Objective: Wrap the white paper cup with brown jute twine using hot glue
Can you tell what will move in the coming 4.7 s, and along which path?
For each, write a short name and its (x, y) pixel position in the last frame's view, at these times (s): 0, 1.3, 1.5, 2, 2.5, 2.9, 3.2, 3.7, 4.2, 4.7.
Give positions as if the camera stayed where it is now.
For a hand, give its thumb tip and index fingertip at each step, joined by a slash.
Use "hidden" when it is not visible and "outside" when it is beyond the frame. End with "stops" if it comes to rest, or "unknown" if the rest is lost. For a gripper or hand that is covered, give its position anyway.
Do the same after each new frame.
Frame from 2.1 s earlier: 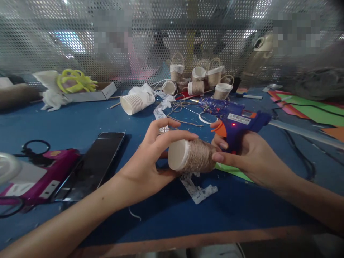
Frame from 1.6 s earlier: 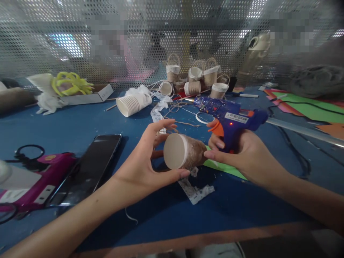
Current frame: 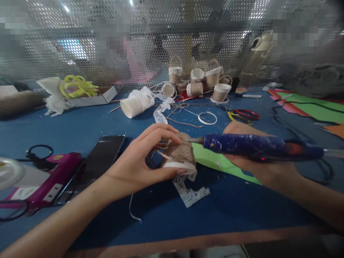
twine-wrapped white paper cup: (180, 156) (179, 158) (178, 156) (175, 153) (171, 149) (171, 149) (164, 142) (178, 177) (185, 201) (187, 201)
blue hot glue gun with orange trigger: (258, 147) (254, 159) (255, 158) (260, 155) (262, 153) (260, 153) (251, 149) (211, 133) (214, 134) (214, 134)
strand of brown jute twine: (163, 154) (160, 152) (158, 150) (155, 143) (150, 134) (151, 134) (144, 124) (163, 151) (172, 181) (191, 181)
left hand: (185, 169)/(181, 146) (186, 170)/(179, 146) (184, 167)/(178, 143) (181, 158)/(173, 137) (174, 146)/(169, 130) (173, 145)/(167, 130) (162, 128)/(161, 124) (185, 175)/(181, 137) (197, 203)/(195, 136) (198, 204)/(195, 136)
right hand: (220, 151)/(234, 158) (219, 158)/(246, 168) (221, 156)/(245, 167) (220, 154)/(246, 165) (224, 151)/(250, 163) (225, 150)/(252, 163) (225, 150)/(244, 156) (219, 140)/(208, 125) (205, 180)/(176, 183) (196, 178)/(188, 168)

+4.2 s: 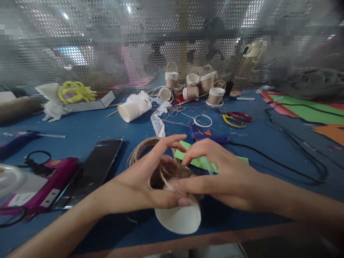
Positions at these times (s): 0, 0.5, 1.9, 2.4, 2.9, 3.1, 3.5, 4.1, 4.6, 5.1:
twine-wrapped white paper cup: (178, 201) (181, 201) (174, 168) (174, 168) (176, 168) (176, 165) (177, 166) (179, 162) (176, 163) (173, 163)
strand of brown jute twine: (167, 183) (184, 182) (199, 173) (198, 178) (196, 186) (196, 184) (195, 189) (197, 181) (195, 179) (192, 183)
left hand: (190, 203)/(188, 139) (192, 204)/(189, 140) (178, 179)/(173, 131) (178, 180)/(170, 129) (179, 186)/(164, 128) (178, 183)/(164, 126) (178, 187)/(164, 129) (175, 188)/(174, 135) (184, 199)/(180, 141) (181, 188)/(180, 139)
right hand: (198, 181)/(170, 185) (189, 180)/(181, 170) (208, 176)/(211, 186) (203, 179)/(207, 192) (199, 189)/(206, 200) (198, 189)/(205, 198) (195, 196)/(204, 202) (195, 189)/(198, 189) (195, 181)/(200, 188) (194, 187)/(198, 191)

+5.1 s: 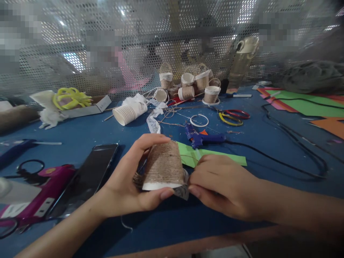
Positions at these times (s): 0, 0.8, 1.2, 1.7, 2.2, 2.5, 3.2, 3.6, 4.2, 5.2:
twine-wrapped white paper cup: (164, 167) (166, 172) (166, 177) (167, 179) (167, 180) (167, 180) (168, 181) stops
strand of brown jute twine: (187, 186) (188, 187) (188, 188) (189, 192) stops
left hand: (173, 192)/(170, 142) (176, 205)/(172, 149) (176, 208)/(179, 159) (179, 212)/(184, 162) (180, 215)/(185, 163) (180, 217)/(185, 163) (181, 218)/(187, 165) (180, 213)/(187, 170) (179, 213)/(186, 174) (178, 211)/(186, 173)
right hand: (188, 190)/(193, 194) (190, 189)/(203, 201) (188, 190)/(198, 199) stops

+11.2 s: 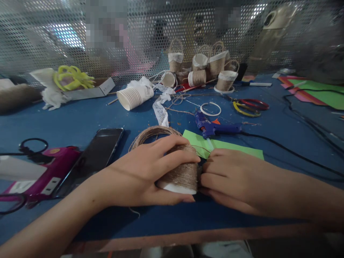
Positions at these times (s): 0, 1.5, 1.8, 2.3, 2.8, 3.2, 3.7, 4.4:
twine-wrapped white paper cup: (179, 171) (177, 165) (177, 166) (178, 168) (179, 167) (181, 165) (180, 161) (175, 157)
blue hot glue gun with orange trigger: (213, 128) (213, 128) (213, 128) (213, 128) (213, 128) (213, 128) (213, 128) (205, 122)
strand of brown jute twine: (199, 185) (200, 183) (200, 182) (201, 179) (203, 183) (203, 185) (202, 178) (206, 165)
left hand: (188, 199)/(198, 160) (184, 193)/(195, 153) (184, 198)/(194, 155) (188, 204)/(196, 163) (188, 202)/(196, 159) (192, 201)/(196, 158) (194, 197)/(197, 151) (189, 186)/(191, 146)
right hand: (206, 188)/(205, 193) (205, 187)/(205, 189) (208, 183)/(207, 189) (210, 176)/(212, 187) (212, 180)/(215, 193) (208, 182)/(213, 195) (206, 178)/(206, 185) (219, 143)/(206, 139)

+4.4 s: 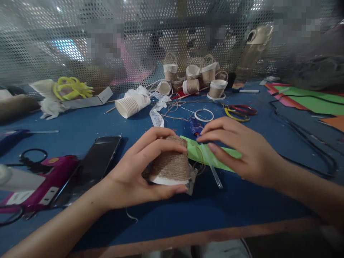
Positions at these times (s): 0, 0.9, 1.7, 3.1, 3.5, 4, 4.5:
twine-wrapped white paper cup: (170, 162) (168, 164) (164, 152) (158, 147) stops
blue hot glue gun with orange trigger: (198, 128) (215, 127) (257, 120) (257, 163) (257, 165) (258, 163) (261, 167)
strand of brown jute twine: (198, 168) (198, 170) (194, 153) (191, 149) (191, 149) (187, 148) (188, 148)
left hand: (183, 190)/(183, 151) (181, 189)/(185, 155) (178, 174)/(176, 140) (178, 168)/(168, 135) (178, 167)/(170, 136) (176, 167)/(167, 132) (179, 169)/(166, 134)
right hand: (210, 148)/(198, 144) (214, 137)/(211, 133) (220, 131)/(230, 134) (225, 158)/(240, 159) (226, 159)/(241, 160) stops

